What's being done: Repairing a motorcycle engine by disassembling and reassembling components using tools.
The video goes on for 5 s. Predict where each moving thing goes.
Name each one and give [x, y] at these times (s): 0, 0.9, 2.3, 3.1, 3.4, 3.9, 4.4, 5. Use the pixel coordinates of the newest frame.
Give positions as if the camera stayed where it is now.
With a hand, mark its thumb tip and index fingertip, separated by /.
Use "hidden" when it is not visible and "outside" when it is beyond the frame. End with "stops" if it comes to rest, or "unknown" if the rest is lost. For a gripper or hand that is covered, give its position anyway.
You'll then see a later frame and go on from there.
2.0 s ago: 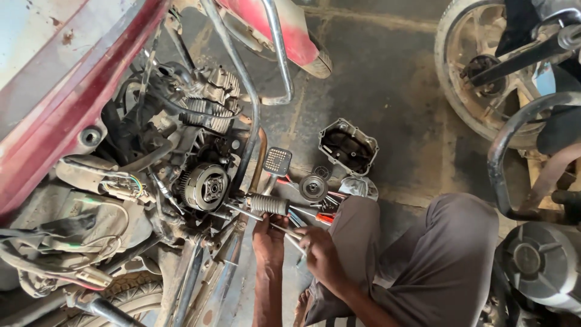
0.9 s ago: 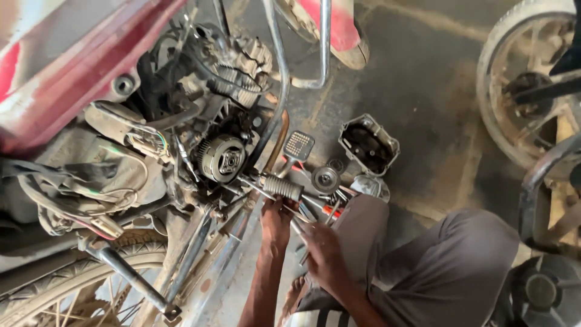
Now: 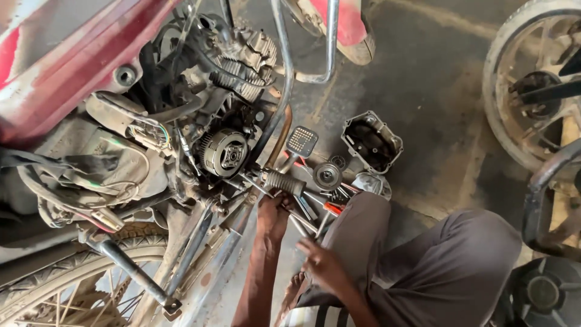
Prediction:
T-handle socket wrench: [285, 210] [285, 211] [285, 210] [280, 224] [281, 221] [277, 218] [281, 202] [285, 193]
left hand: [282, 194]/[281, 188] [277, 192]/[278, 188] [268, 187]/[273, 186] [265, 200]/[274, 203] [268, 200]/[277, 212] [267, 197]/[276, 209] [256, 189]/[258, 187] [211, 191]/[228, 168]
right hand: [308, 257]/[303, 239] [320, 242]/[312, 237] [367, 227]/[360, 223] [362, 227]/[355, 226] [346, 234]/[343, 225] [299, 248]/[304, 227] [298, 234]/[297, 230] [297, 232]/[295, 230]

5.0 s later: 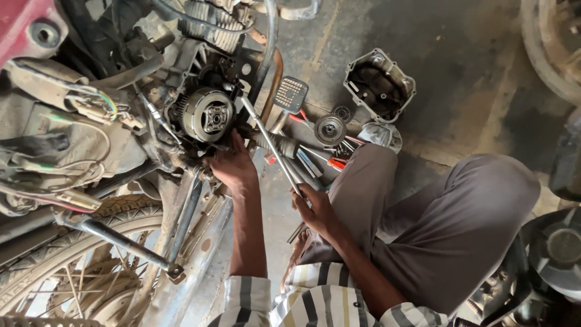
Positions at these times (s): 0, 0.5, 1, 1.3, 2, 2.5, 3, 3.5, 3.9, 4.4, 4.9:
T-handle socket wrench: [278, 156] [277, 156] [275, 157] [277, 157] [273, 157] [276, 153] [297, 151] [300, 135] [299, 129] [302, 128] [304, 132]
left hand: [200, 160]/[216, 133] [205, 147]/[213, 130] [207, 142]/[217, 128] [208, 142]/[217, 127] [206, 162]/[227, 148] [243, 174]/[246, 178] [257, 162]/[264, 160] [280, 125]/[285, 138] [278, 122]/[280, 128] [280, 123]/[283, 125] [277, 123]/[279, 130]
right hand: [294, 197]/[293, 195] [292, 196]/[291, 192] [292, 196]/[291, 193] [293, 195]/[291, 193] [291, 194]/[289, 191] [293, 196]/[291, 194] [329, 183]/[309, 168] [334, 158]/[314, 146] [342, 141]/[320, 137] [338, 138]/[316, 137] [346, 139]/[322, 140]

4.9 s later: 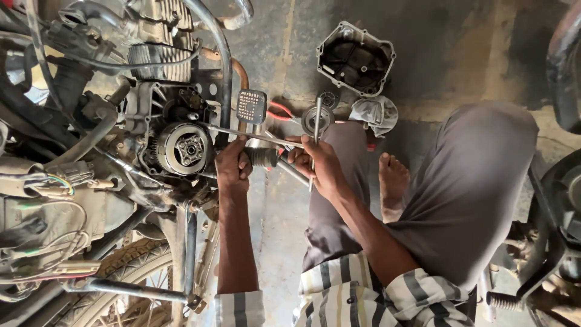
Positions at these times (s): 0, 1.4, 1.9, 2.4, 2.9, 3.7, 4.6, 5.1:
T-handle socket wrench: [268, 139] [268, 133] [276, 131] [278, 125] [265, 138] [217, 172] [246, 169] [239, 164]
left hand: [242, 138]/[246, 144] [242, 137]/[249, 138] [241, 136]/[249, 139] [242, 133]/[252, 138] [247, 128]/[248, 133] [252, 130]/[245, 140] [250, 130]/[250, 134] [247, 134]/[249, 138]
right hand: [306, 136]/[287, 142] [302, 135]/[286, 149] [311, 128]/[293, 150] [299, 122]/[292, 133] [300, 140]/[296, 115] [300, 172]/[286, 156] [303, 183]/[294, 172] [322, 158]/[311, 155]

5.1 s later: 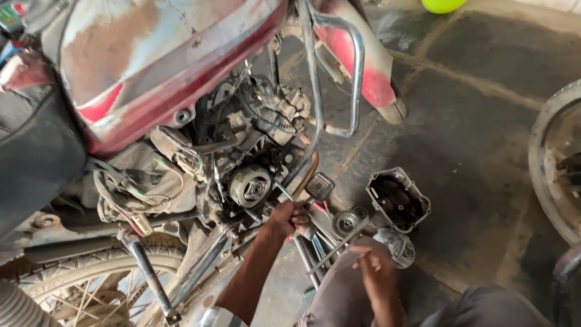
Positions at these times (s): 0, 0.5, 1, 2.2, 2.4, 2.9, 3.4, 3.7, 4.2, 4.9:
T-handle socket wrench: [314, 221] [315, 222] [314, 215] [387, 209] [418, 225] [417, 245] [427, 246] stops
left hand: [302, 202]/[302, 206] [304, 203]/[307, 207] [314, 207]/[319, 214] [282, 187]/[286, 190] [292, 189]/[292, 191] [293, 187]/[292, 189] [294, 189]/[292, 191] [294, 190]/[290, 190] [291, 193]/[289, 186] [292, 193]/[290, 192]
right hand: [357, 256]/[349, 248] [365, 245]/[361, 239] [355, 241]/[353, 235] [426, 251]/[413, 241] [424, 268]/[415, 259] [393, 247]/[387, 241] [412, 237]/[410, 236] [305, 174]/[303, 165] [277, 174]/[279, 173] [287, 163]/[288, 161]

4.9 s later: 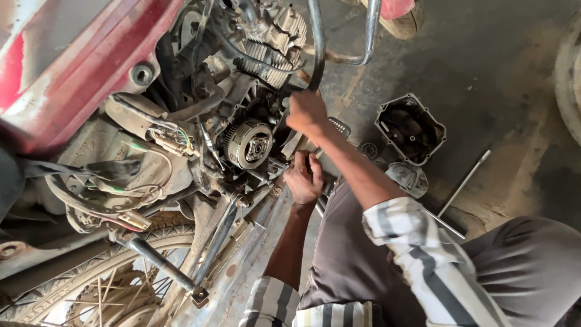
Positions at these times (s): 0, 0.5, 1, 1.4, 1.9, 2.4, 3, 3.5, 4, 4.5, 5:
T-handle socket wrench: [461, 186] [461, 186] [461, 186] [461, 186] [461, 186] [461, 186] [461, 186] [459, 187] [502, 142] [499, 171] [486, 101]
dark curved metal plate: [290, 114] [359, 139] [415, 189] [424, 168] [415, 166] [393, 168] [397, 156] [397, 156] [397, 156] hidden hidden
grey cloth rag: [408, 178] [408, 178] [408, 178] [408, 178] [408, 178] [408, 178] [408, 178] [408, 178] [448, 138] [414, 148] [414, 133]
left hand: [313, 156]/[310, 156] [306, 152]/[309, 151] [367, 151]/[365, 154] [347, 142]/[348, 137] [318, 146]/[319, 143] [313, 145]/[316, 143] [315, 138]/[317, 139] [317, 139]/[320, 137] [315, 137]/[318, 136] [312, 136]/[315, 133] [277, 146]/[287, 131]
right hand: [298, 116]/[298, 113] [359, 119]/[365, 115] [389, 162]/[389, 160] [402, 155]/[401, 154] [404, 182]/[403, 182] [378, 190]/[381, 190] [425, 212]/[438, 214] [426, 202]/[429, 209] [471, 142]/[461, 144] [453, 150]/[447, 154] [484, 139]/[451, 95]

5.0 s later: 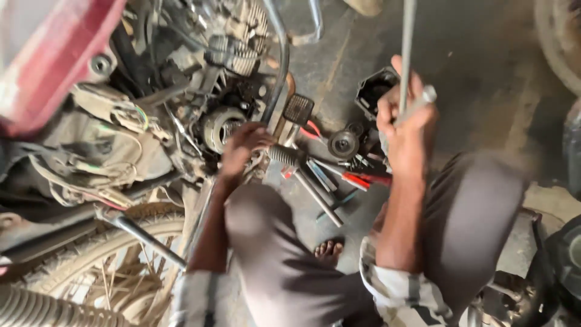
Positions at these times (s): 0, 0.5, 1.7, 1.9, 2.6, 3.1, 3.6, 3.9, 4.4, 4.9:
T-handle socket wrench: [406, 59] [318, 137] [312, 132] [312, 128] [309, 129] [308, 131] [297, 137] [294, 137] [306, 138] [272, 141]
left hand: [252, 139]/[263, 125] [306, 121]/[311, 121] [308, 124]/[308, 123] [311, 121]/[313, 121] [306, 121]/[302, 121] [297, 120]/[288, 114] [341, 122]/[302, 116] [357, 109]/[352, 99] [344, 99]/[357, 108] [339, 117]/[344, 154]
right hand: [424, 98]/[397, 64] [378, 132]/[367, 143] [352, 137]/[347, 138] [355, 135]/[348, 136] [348, 137]/[340, 137] [346, 141]/[337, 140] [345, 139]/[350, 128] [336, 161]/[342, 138] [361, 150]/[362, 139] [282, 167]/[286, 155]

